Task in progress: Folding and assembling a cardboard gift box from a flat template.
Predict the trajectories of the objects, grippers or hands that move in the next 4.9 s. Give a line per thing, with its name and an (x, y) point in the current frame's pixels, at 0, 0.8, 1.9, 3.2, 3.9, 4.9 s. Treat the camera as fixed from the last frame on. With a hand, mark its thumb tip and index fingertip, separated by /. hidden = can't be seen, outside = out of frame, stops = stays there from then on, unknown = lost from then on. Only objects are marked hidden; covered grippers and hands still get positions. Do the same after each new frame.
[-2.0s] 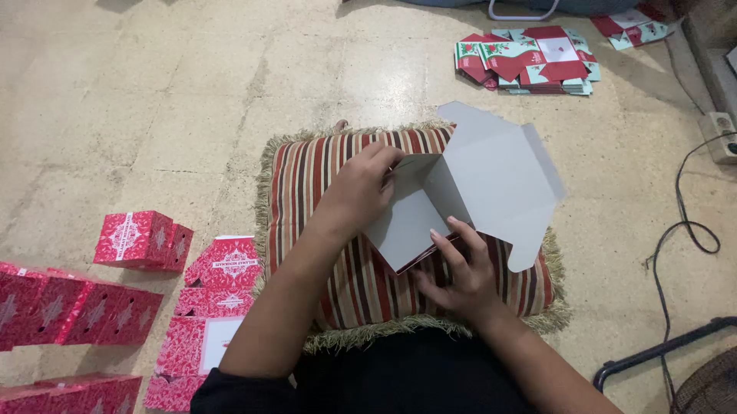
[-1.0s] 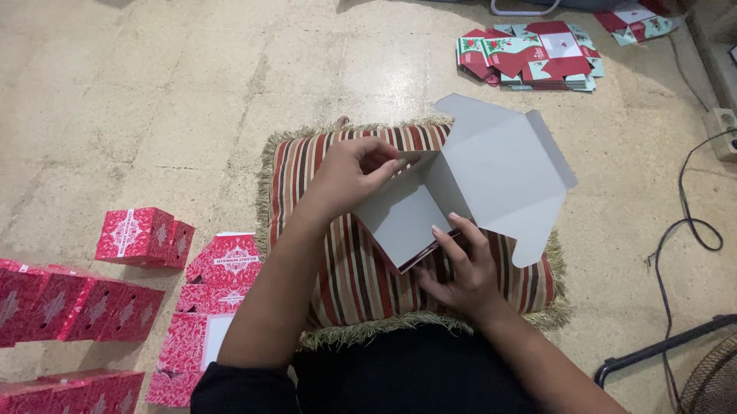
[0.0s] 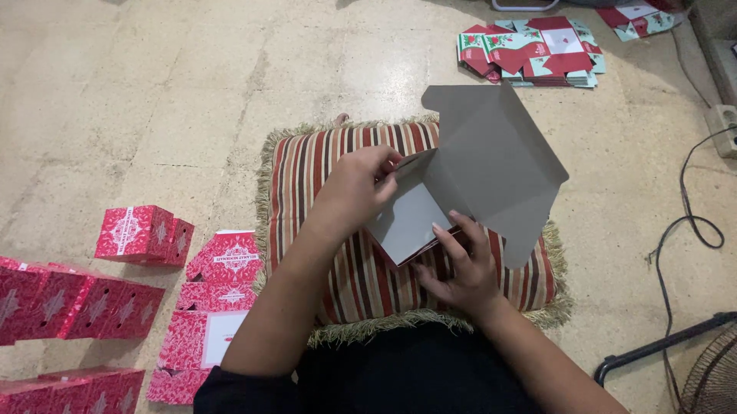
pink patterned cardboard gift box: (451, 187) (450, 188) (427, 206) (425, 206) (420, 212) (437, 173)
left hand: (391, 177)/(399, 165) (383, 185)/(394, 174) (384, 187)/(387, 175) (385, 188)/(382, 188) (381, 188)/(370, 144) (386, 151)/(389, 156)
right hand: (417, 260)/(432, 227) (419, 261)/(432, 227) (406, 263)/(428, 235) (427, 262)/(454, 228) (472, 256)/(498, 246) (511, 136)/(510, 150)

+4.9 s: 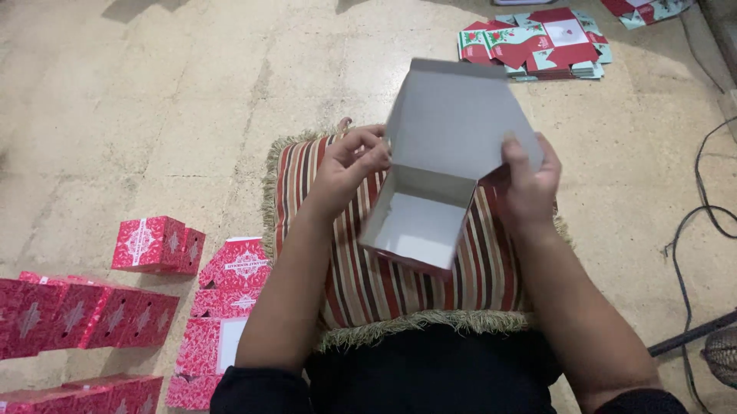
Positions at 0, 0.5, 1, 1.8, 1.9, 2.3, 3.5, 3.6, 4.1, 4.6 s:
pink patterned cardboard gift box: (438, 173) (451, 205) (439, 198) (427, 237) (429, 238) (415, 231) (407, 227) (407, 219) (430, 215) (436, 238)
left hand: (385, 153)/(389, 158) (398, 163)/(391, 146) (399, 187)/(378, 176) (400, 188)/(368, 173) (411, 188)/(379, 163) (430, 205)/(405, 206) (419, 196)/(400, 204) (415, 193)/(395, 202) (417, 184)/(397, 216) (388, 166)/(385, 198)
right hand: (511, 132)/(511, 146) (471, 141)/(480, 145) (461, 155)/(479, 141) (418, 178)/(434, 194) (417, 182)/(431, 193) (420, 186)/(437, 200) (435, 182)/(441, 205) (425, 189)/(435, 206) (420, 201)/(431, 201) (418, 214)/(435, 216)

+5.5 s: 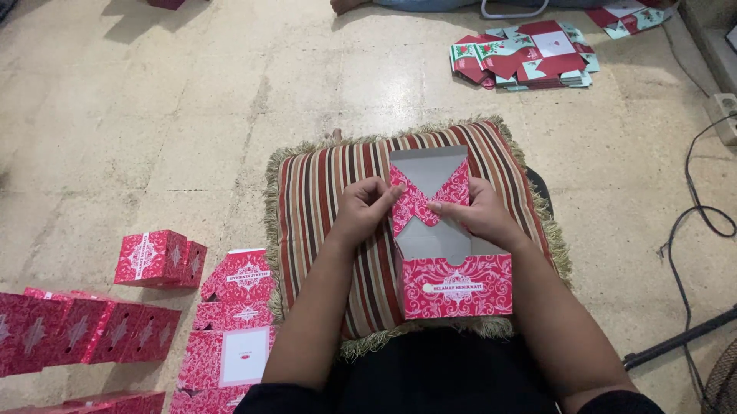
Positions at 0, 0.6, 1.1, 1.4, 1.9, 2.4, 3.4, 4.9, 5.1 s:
pink patterned cardboard gift box: (446, 241) (444, 231) (436, 227) (440, 230) (426, 228) (412, 229) (415, 231) (439, 263) (441, 270)
left hand: (400, 188)/(393, 206) (402, 190)/(395, 207) (410, 199)/(398, 217) (411, 202)/(393, 221) (426, 216)/(407, 220) (425, 213)/(409, 216) (428, 217)/(410, 224) (390, 174)/(403, 181) (407, 191)/(405, 193)
right hand: (436, 208)/(446, 207) (435, 193)/(445, 184) (438, 186)/(447, 181) (432, 201)/(444, 184) (427, 214)/(439, 200) (431, 205)/(438, 211) (444, 179)/(441, 192) (434, 208)/(441, 165) (430, 210)/(426, 177)

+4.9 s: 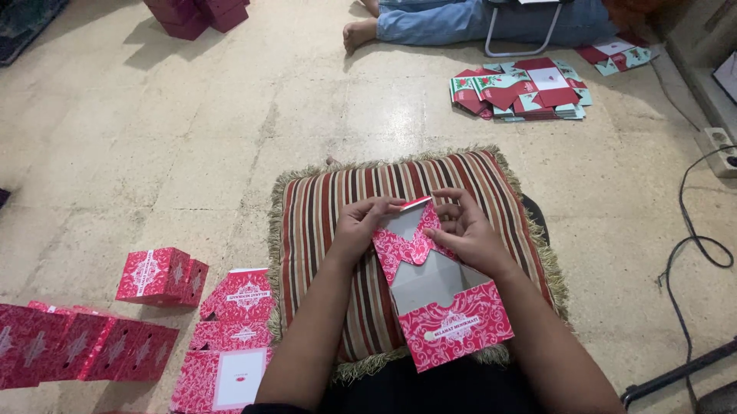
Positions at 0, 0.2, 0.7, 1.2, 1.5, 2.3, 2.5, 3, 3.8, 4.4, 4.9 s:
pink patterned cardboard gift box: (435, 287) (438, 294) (444, 311) (449, 313) (451, 314) (448, 308) (449, 307) (444, 296) (434, 283) (426, 270) (427, 274)
left hand: (390, 200)/(402, 207) (405, 216)/(404, 219) (407, 216)/(403, 221) (409, 230)/(405, 232) (411, 231)/(405, 233) (405, 225)/(395, 236) (404, 225)/(393, 236) (399, 212)/(391, 230) (389, 202)/(392, 218) (406, 238)/(397, 224) (400, 261)/(385, 188)
right hand: (431, 233)/(438, 193) (428, 235)/(424, 204) (423, 247)/(411, 214) (425, 251)/(411, 215) (426, 252)/(413, 217) (429, 244)/(419, 203) (430, 243)/(420, 203) (434, 236)/(431, 194) (437, 227)/(439, 189) (435, 243)/(447, 185) (431, 248)/(443, 186)

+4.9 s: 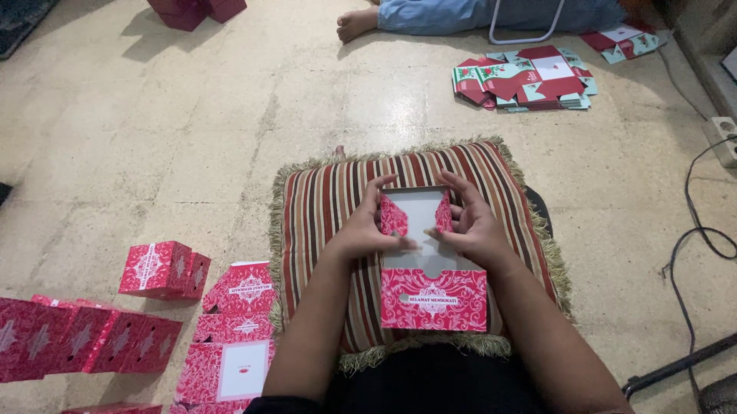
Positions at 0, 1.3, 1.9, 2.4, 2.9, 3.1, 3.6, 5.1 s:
pink patterned cardboard gift box: (428, 265) (419, 231) (411, 221) (415, 222) (407, 232) (399, 231) (416, 238) (423, 247)
left hand: (402, 251)/(386, 177) (344, 281)/(330, 204) (422, 272)/(376, 213) (407, 286)/(355, 212) (329, 277)/(370, 189) (337, 271)/(363, 186) (394, 312)/(389, 198) (389, 305)/(379, 234)
right hand: (433, 238)/(445, 175) (452, 207)/(472, 167) (452, 237)/(478, 177) (444, 244)/(479, 180) (448, 257)/(465, 197) (440, 256)/(459, 196) (461, 269)/(464, 202) (490, 234)/(471, 205)

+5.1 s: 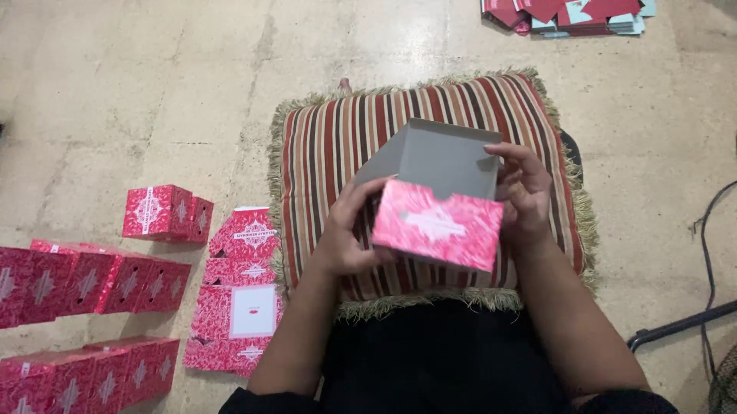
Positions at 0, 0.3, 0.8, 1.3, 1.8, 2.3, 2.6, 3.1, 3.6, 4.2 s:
pink patterned cardboard gift box: (438, 201) (414, 188) (411, 191) (408, 193) (414, 195) (420, 196) (422, 188) (419, 180) (484, 195) (484, 200)
left hand: (397, 264)/(387, 185) (364, 198)/(387, 170) (363, 194)/(393, 185) (359, 194)/(390, 197) (368, 205)/(387, 200) (392, 206)/(390, 198) (394, 219)/(386, 179) (395, 228)/(378, 175) (385, 244)/(413, 161) (434, 191)/(404, 174)
right hand: (516, 188)/(496, 153) (469, 204)/(485, 141) (464, 190)/(487, 155) (458, 200)/(485, 165) (472, 196)/(497, 162) (458, 223)/(493, 164) (456, 253)/(480, 148) (442, 246)/(467, 160) (479, 241)/(497, 168) (495, 276)/(511, 219)

